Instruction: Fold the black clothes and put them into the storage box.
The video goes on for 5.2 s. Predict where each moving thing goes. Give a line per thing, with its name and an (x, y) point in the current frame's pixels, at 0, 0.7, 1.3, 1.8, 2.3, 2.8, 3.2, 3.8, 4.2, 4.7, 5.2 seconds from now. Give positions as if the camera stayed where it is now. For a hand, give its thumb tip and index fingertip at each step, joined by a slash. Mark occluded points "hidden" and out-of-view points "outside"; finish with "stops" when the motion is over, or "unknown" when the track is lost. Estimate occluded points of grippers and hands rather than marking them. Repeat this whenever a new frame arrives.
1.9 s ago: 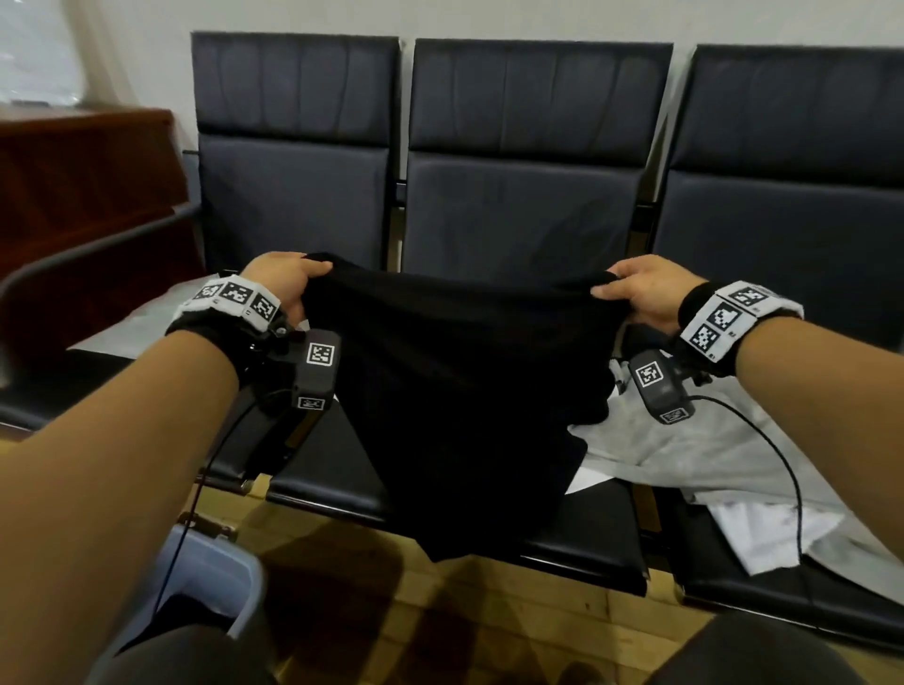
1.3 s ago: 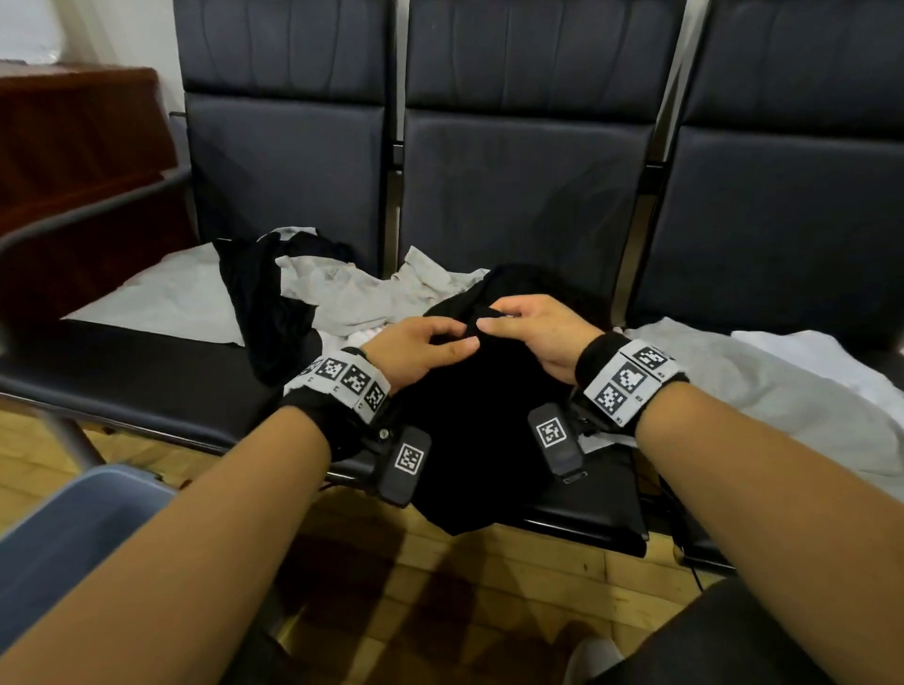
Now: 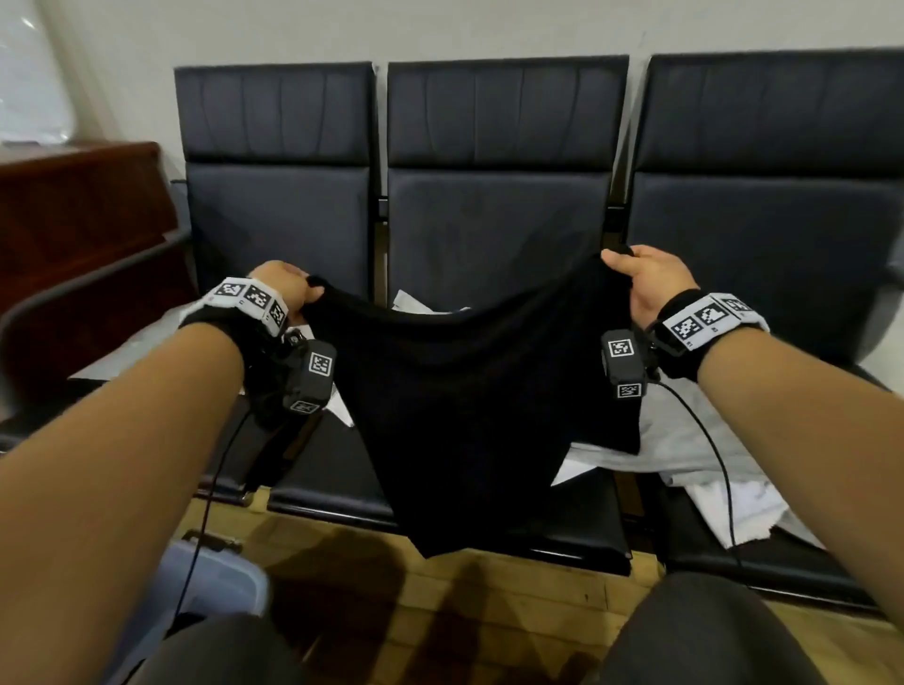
black tank top: (466, 410) (487, 336) (474, 342) (461, 259) (477, 413) (472, 432) (476, 446) (476, 438) (474, 425) (470, 410) (469, 440)
left hand: (321, 291)/(315, 285) (309, 217)/(313, 191) (329, 241)/(325, 241) (310, 205)/(318, 201) (329, 461)/(325, 454) (354, 379)/(352, 385) (388, 359)/(370, 359) (356, 319)/(346, 316) (354, 310)/(344, 305) (339, 323)/(334, 321) (329, 455)/(335, 451)
right hand: (598, 256)/(604, 257) (668, 221)/(661, 204) (610, 231)/(615, 221) (645, 194)/(646, 186) (638, 446)/(634, 445) (574, 352)/(583, 361) (532, 331)/(554, 327) (549, 310)/(561, 308) (560, 309)/(570, 310) (572, 314)/(582, 317) (602, 476)/(601, 461)

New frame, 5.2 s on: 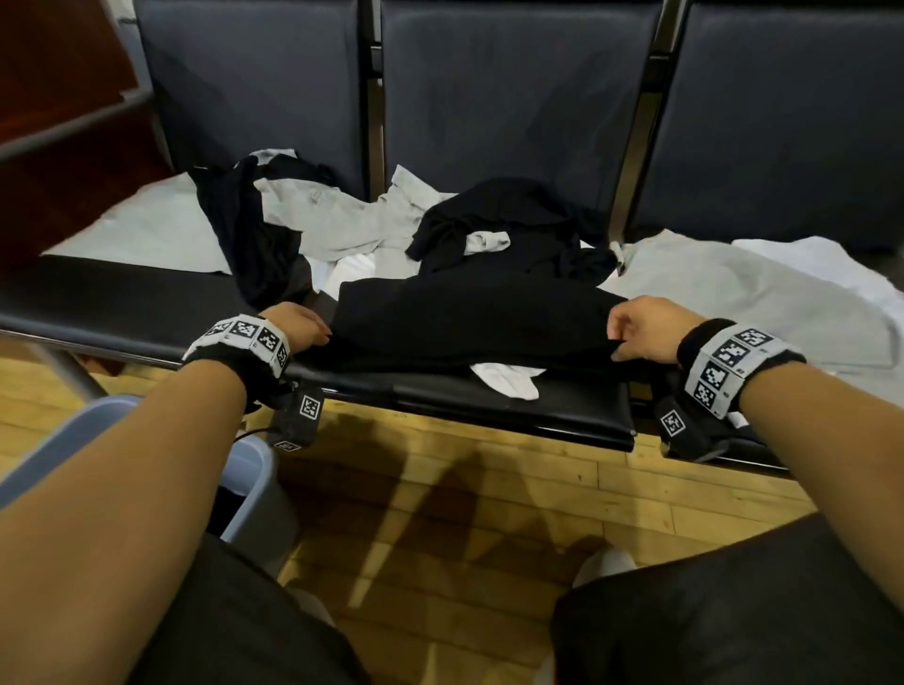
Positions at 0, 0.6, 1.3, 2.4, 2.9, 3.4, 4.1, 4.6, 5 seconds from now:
black tank top: (473, 322) (488, 320) (463, 320) (557, 306) (558, 306) (563, 316) (448, 247) (118, 349) outside
left hand: (325, 333)/(331, 330) (386, 355)/(387, 349) (370, 318)/(333, 311) (561, 254)/(569, 255) (504, 265)/(488, 277) (550, 273)/(522, 292) (379, 215)/(398, 231) (62, 333)/(102, 342) outside
right hand: (614, 358)/(615, 343) (621, 357)/(609, 356) (469, 342)/(486, 298) (603, 232)/(557, 271) (610, 290)/(614, 298) (604, 305)/(624, 316) (495, 228)/(506, 209) (207, 304)/(219, 292) (71, 452)/(85, 454)

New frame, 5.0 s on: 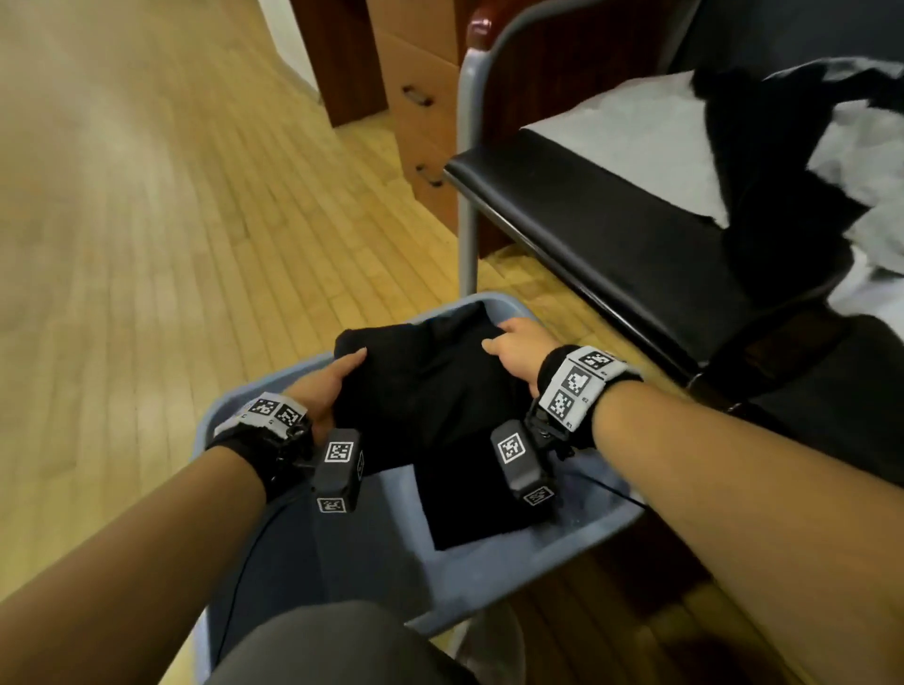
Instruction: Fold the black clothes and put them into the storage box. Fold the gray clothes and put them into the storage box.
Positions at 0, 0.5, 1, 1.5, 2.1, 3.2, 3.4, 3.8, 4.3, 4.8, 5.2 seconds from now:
black tank top: (424, 384) (363, 499) (358, 525) (358, 525) hidden hidden hidden hidden hidden hidden hidden
left hand: (370, 352)/(389, 377) (318, 479)/(302, 499) (394, 309)/(392, 325) (869, 177)/(879, 191) outside unknown
right hand: (476, 345)/(478, 350) (410, 454)/(422, 456) (501, 276)/(506, 293) outside outside unknown

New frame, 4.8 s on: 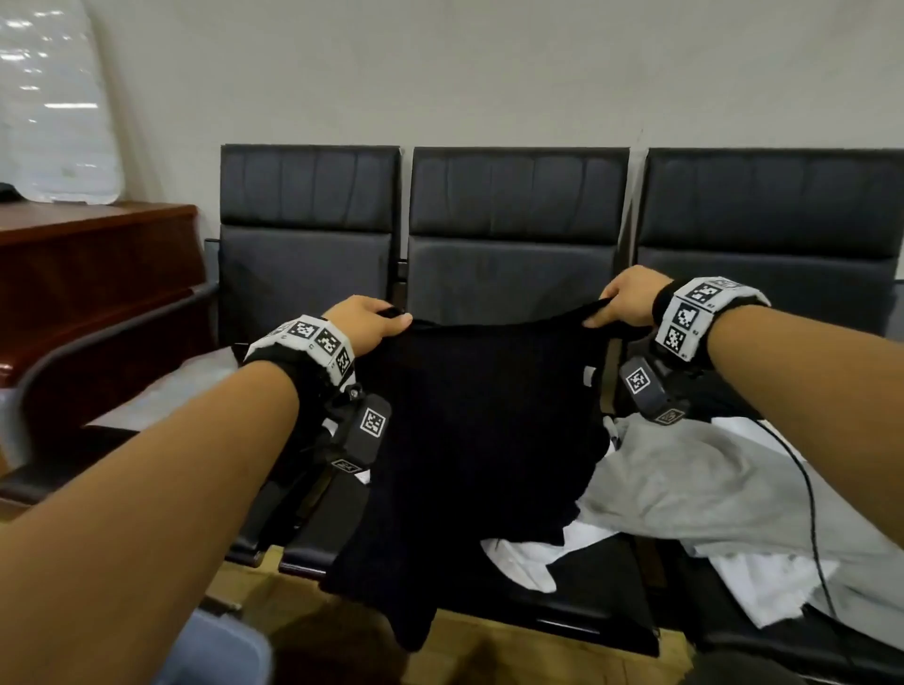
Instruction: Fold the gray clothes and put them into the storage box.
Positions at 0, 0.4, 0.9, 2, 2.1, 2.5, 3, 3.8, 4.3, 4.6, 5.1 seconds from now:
black tank top: (473, 431) (436, 439) (432, 468) (436, 449) (433, 446) (434, 453) (452, 420) (476, 432) (490, 430) (485, 418) (491, 339)
left hand: (413, 316)/(407, 329) (383, 371)/(372, 382) (386, 424)/(365, 434) (351, 356)/(355, 357) (342, 344)/(345, 348) (316, 294)/(309, 307) (298, 283)/(297, 274) (331, 299)/(340, 309) (352, 340)/(339, 340) (383, 315)/(376, 318) (374, 277)/(374, 279)
right hand: (583, 326)/(601, 323) (469, 332)/(494, 303) (497, 420)/(530, 417) (546, 362)/(549, 357) (559, 336)/(555, 336) (558, 311)/(561, 311) (617, 256)/(622, 267) (626, 282)/(638, 294) (624, 344)/(631, 339) (607, 307)/(613, 306) (631, 267)/(631, 270)

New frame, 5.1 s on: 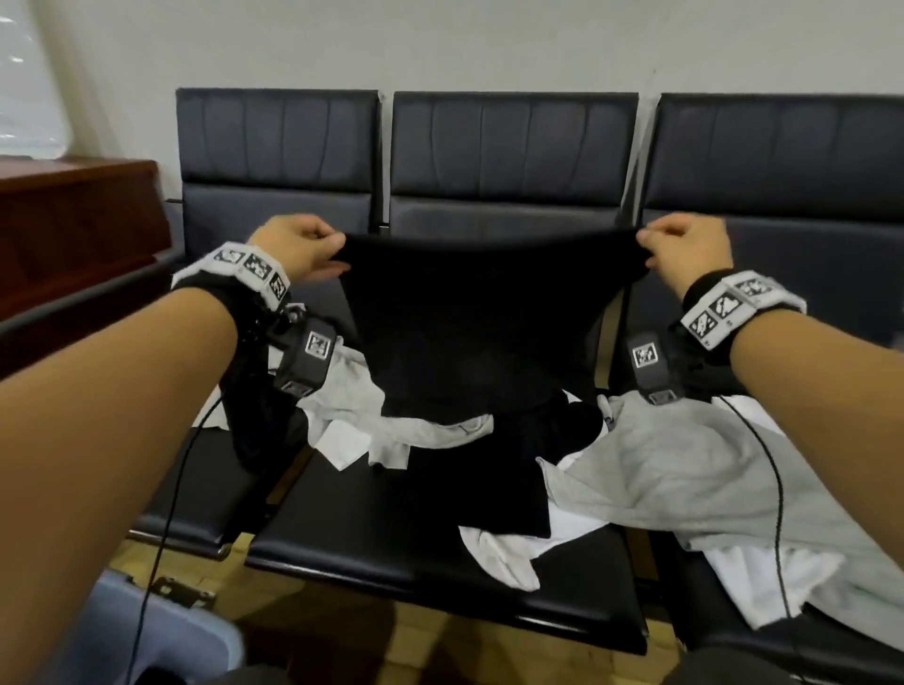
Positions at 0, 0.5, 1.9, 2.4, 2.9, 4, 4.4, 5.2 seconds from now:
black tank top: (473, 318) (469, 477) (476, 501) (474, 485) (473, 483) (466, 466) stops
left hand: (338, 244)/(337, 246) (329, 532)/(318, 529) (399, 416)/(379, 423) (386, 386)/(377, 398) (371, 408)/(375, 410) (366, 350)/(358, 355) (398, 390)/(396, 375) (409, 363)/(400, 361)
right hand: (638, 233)/(637, 236) (611, 539)/(617, 536) (532, 410)/(559, 411) (538, 399)/(554, 394) (563, 410)/(562, 406) (555, 356)/(563, 348) (514, 370)/(519, 364) (524, 337)/(534, 340)

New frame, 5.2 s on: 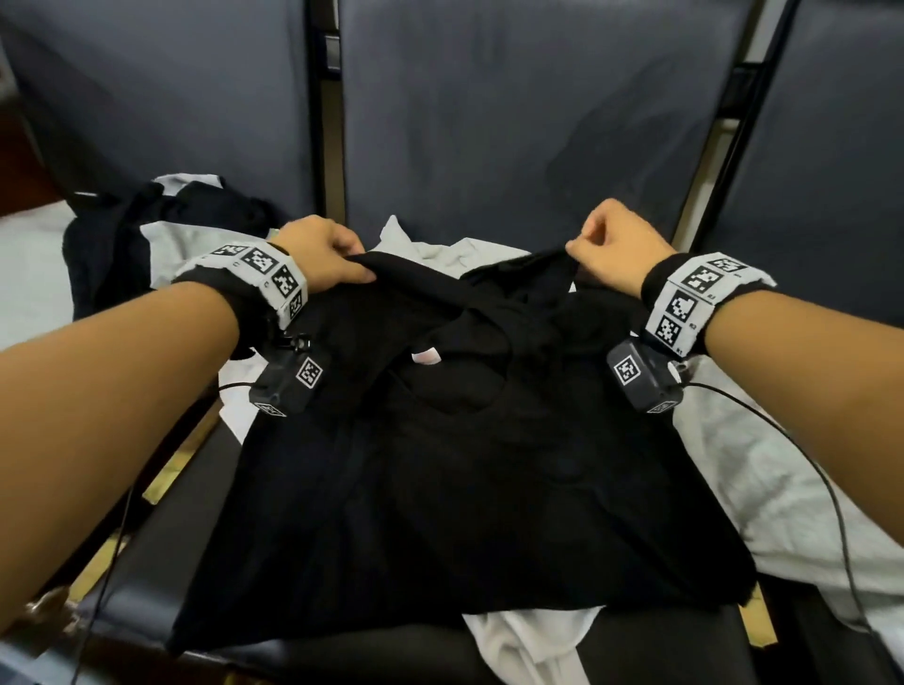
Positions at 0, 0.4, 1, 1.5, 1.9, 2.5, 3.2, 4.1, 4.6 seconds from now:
black tank top: (466, 452) (452, 457) (460, 444) (461, 449) (464, 449) (462, 457) (451, 465) (456, 506) (436, 509)
left hand: (374, 277)/(357, 275) (377, 275)/(369, 266) (338, 263)/(325, 273) (321, 270)/(310, 272) (313, 269)/(302, 271) (319, 289)/(313, 291) (258, 302)/(260, 300) (233, 606)/(199, 630) (283, 501)/(240, 479)
right hand: (566, 237)/(583, 242) (420, 297)/(436, 293) (546, 258)/(554, 278) (549, 312)/(570, 311) (583, 297)/(584, 275) (595, 375)/(593, 342) (620, 358)/(631, 333) (759, 558)/(692, 507) (488, 629)/(468, 581)

